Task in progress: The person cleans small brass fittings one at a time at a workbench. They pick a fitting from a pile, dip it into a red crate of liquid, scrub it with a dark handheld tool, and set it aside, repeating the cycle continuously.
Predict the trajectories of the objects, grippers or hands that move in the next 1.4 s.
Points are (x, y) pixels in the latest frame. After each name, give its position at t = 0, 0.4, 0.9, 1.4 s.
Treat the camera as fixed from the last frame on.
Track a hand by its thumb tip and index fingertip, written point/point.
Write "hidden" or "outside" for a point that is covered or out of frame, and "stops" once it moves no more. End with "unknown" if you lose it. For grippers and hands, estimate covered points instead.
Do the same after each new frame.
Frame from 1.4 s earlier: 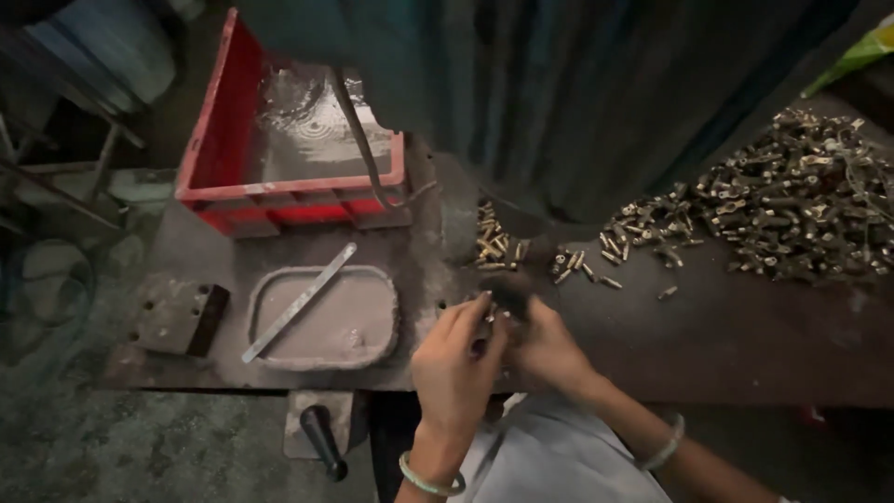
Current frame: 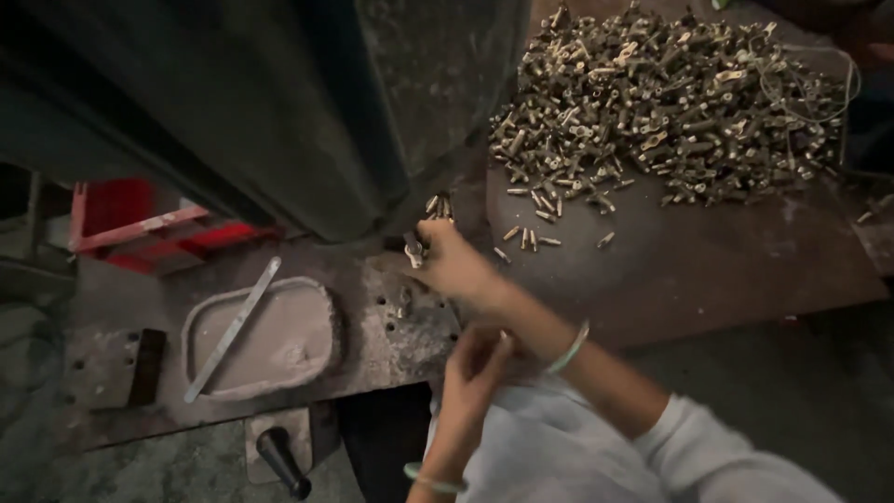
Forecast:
left hand: (496, 343)/(497, 329) (444, 363)/(440, 332) (454, 315)/(453, 295) (393, 401)/(400, 378)
right hand: (385, 264)/(404, 257) (380, 288)/(383, 279) (381, 295)/(393, 293) (387, 253)/(408, 273)

